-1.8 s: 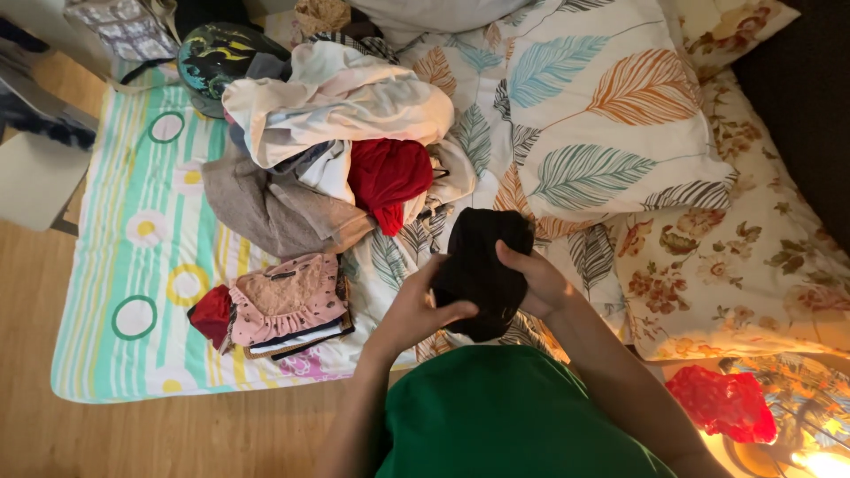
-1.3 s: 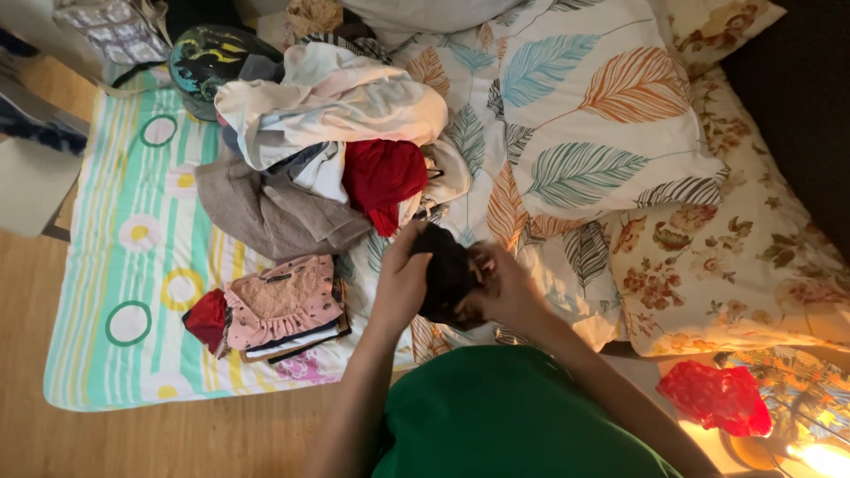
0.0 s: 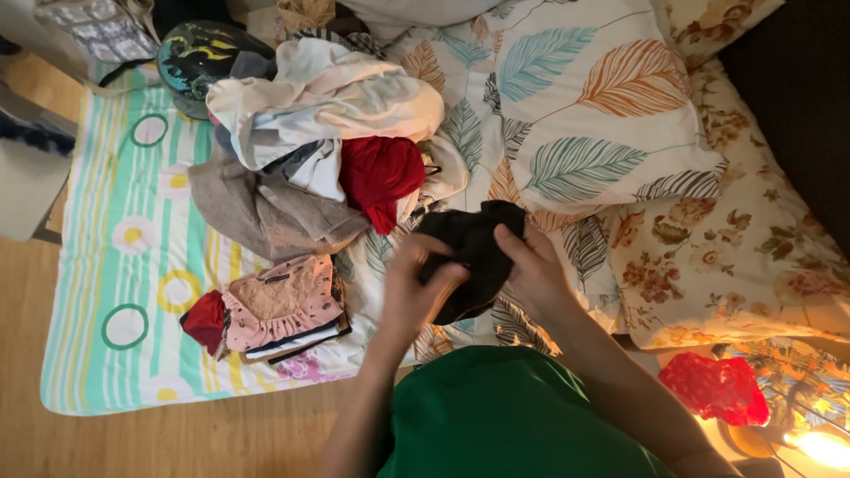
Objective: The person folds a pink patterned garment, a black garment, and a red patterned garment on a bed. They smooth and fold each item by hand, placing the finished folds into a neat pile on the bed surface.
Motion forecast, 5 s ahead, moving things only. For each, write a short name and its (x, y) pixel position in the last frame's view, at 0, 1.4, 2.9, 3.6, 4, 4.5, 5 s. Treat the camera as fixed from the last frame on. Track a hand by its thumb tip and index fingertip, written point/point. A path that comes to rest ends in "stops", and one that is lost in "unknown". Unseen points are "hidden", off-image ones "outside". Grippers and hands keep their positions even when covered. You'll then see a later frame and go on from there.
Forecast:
black garment: (471, 258) (461, 276) (488, 253) (467, 270) (441, 269) (483, 269) (450, 265)
left hand: (460, 264)/(432, 242) (483, 281)/(484, 238) (509, 301)/(500, 266) (486, 283)/(474, 246) (414, 230)/(409, 227) (463, 280)/(455, 248) (450, 280)/(406, 231)
right hand: (506, 229)/(492, 221) (469, 278)/(461, 272) (506, 253)/(499, 236) (491, 271)/(491, 264) (482, 278)/(482, 268) (486, 276)/(485, 252) (485, 255)/(475, 257)

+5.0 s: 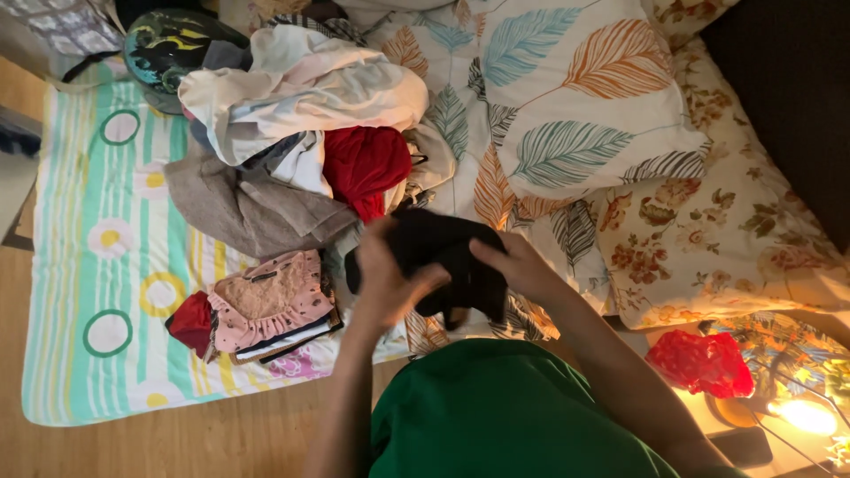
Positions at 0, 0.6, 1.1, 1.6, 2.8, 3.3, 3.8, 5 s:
black garment: (438, 258) (461, 254) (460, 243) (493, 244) (450, 275) (466, 277) (462, 278) (460, 287)
left hand: (439, 273)/(392, 224) (430, 237)/(438, 240) (468, 268)/(447, 215) (434, 262)/(445, 240) (417, 263)/(417, 266) (452, 288)/(449, 281) (432, 262)/(427, 259) (453, 270)/(453, 261)
right hand: (473, 246)/(464, 248) (507, 254)/(487, 226) (478, 245)/(468, 252) (526, 206)/(529, 210) (512, 255)/(506, 247) (516, 242)/(503, 228) (518, 252)/(507, 245) (498, 258)/(488, 256)

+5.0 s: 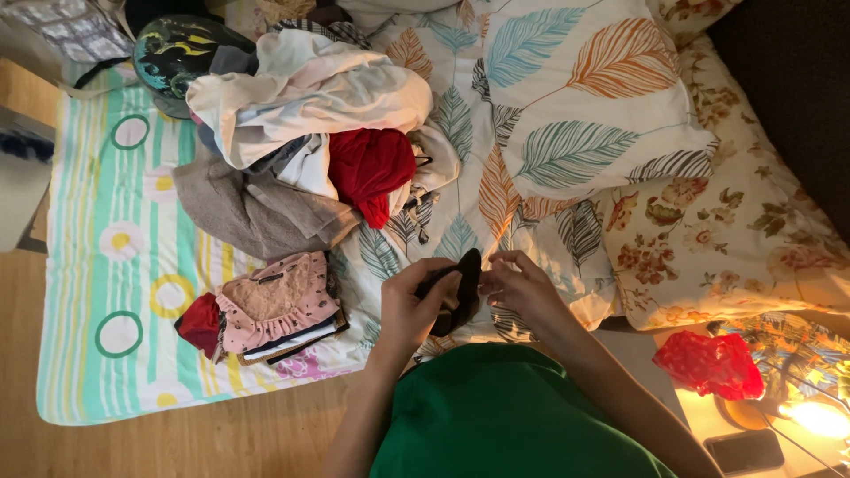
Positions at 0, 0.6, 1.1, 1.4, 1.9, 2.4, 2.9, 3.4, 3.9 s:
black garment: (461, 292) (474, 287) (488, 273) (487, 277) (496, 278) (512, 250) (476, 267) (473, 298) (439, 198)
left hand: (454, 275)/(453, 267) (457, 286)/(456, 273) (440, 274)/(435, 265) (460, 268)/(459, 258) (441, 280)/(446, 252) (387, 253)/(394, 245) (460, 294)/(480, 274) (441, 312)/(442, 300) (427, 200)/(411, 184)
right hand: (499, 263)/(489, 261) (508, 277)/(499, 254) (556, 245)/(566, 235) (513, 253)/(509, 235) (543, 263)/(535, 246) (588, 228)/(587, 217) (475, 307)/(476, 282) (513, 301)/(520, 286) (480, 186)/(498, 165)

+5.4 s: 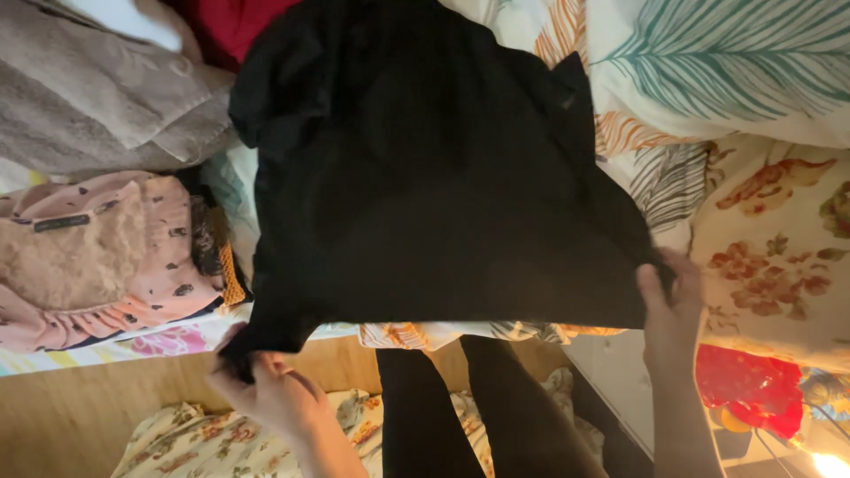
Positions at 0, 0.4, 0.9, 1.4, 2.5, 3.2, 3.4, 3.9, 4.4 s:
black garment: (432, 186) (423, 165) (423, 207) hidden hidden hidden hidden hidden (487, 159)
left hand: (257, 349)/(233, 343) (293, 327)/(269, 320) (260, 354)/(248, 333) unknown
right hand: (642, 273)/(669, 256) (567, 298)/(597, 263) (632, 328)/(631, 314) unknown

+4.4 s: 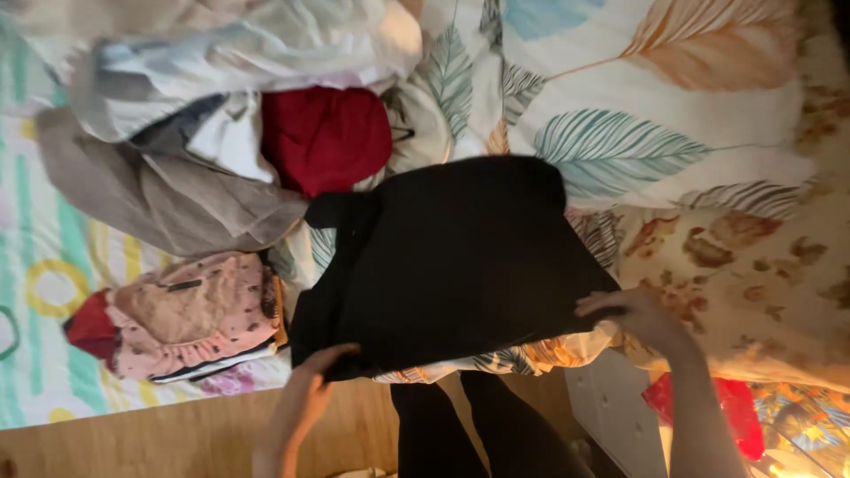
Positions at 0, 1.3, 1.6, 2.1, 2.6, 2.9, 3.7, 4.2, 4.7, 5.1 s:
black garment: (452, 266) (447, 240) (441, 232) (441, 237) (424, 226) (422, 226) (414, 222) (415, 219) (423, 221) (421, 228)
left hand: (333, 369)/(349, 345) (323, 291)/(314, 287) (370, 278)/(364, 266) (419, 278)/(407, 259) (314, 278)/(305, 269) (318, 273)/(309, 264) (309, 278)/(298, 273) (319, 292)/(308, 275) (293, 300)/(293, 292) (306, 285)/(296, 277)
right hand: (607, 322)/(587, 307) (559, 255)/(572, 251) (488, 279)/(491, 259) (508, 278)/(519, 251) (368, 277)/(374, 256) (352, 274)/(360, 265) (353, 282)/(354, 272) (344, 286)/(350, 275) (356, 293)/(359, 289) (355, 295)/(358, 293)

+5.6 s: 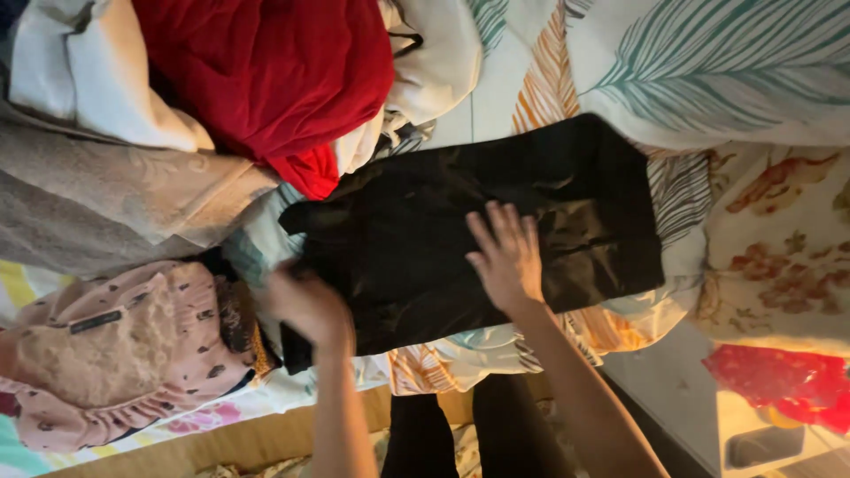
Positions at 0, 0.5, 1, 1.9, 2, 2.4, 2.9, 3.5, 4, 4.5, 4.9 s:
black garment: (465, 239) (471, 238) (461, 243) (473, 266) (462, 269) (464, 258) (454, 247) (452, 245) (441, 243) (451, 244) (452, 239)
left hand: (308, 273)/(289, 264) (380, 213)/(365, 197) (338, 226)/(324, 216) (409, 271)/(384, 254) (402, 276)/(377, 265) (327, 294)/(308, 294) (316, 312)/(314, 312) (242, 266)/(263, 277) (320, 270)/(300, 247) (354, 316)/(348, 291) (315, 275)/(309, 276)
right hand: (468, 258)/(469, 217) (558, 161)/(550, 129) (594, 155)/(582, 144) (661, 219)/(645, 197) (665, 218)/(648, 203) (479, 263)/(464, 246) (400, 291)/(389, 292) (383, 286)/(379, 267) (393, 287)/(378, 283) (401, 288)/(368, 270) (386, 261)/(383, 245)

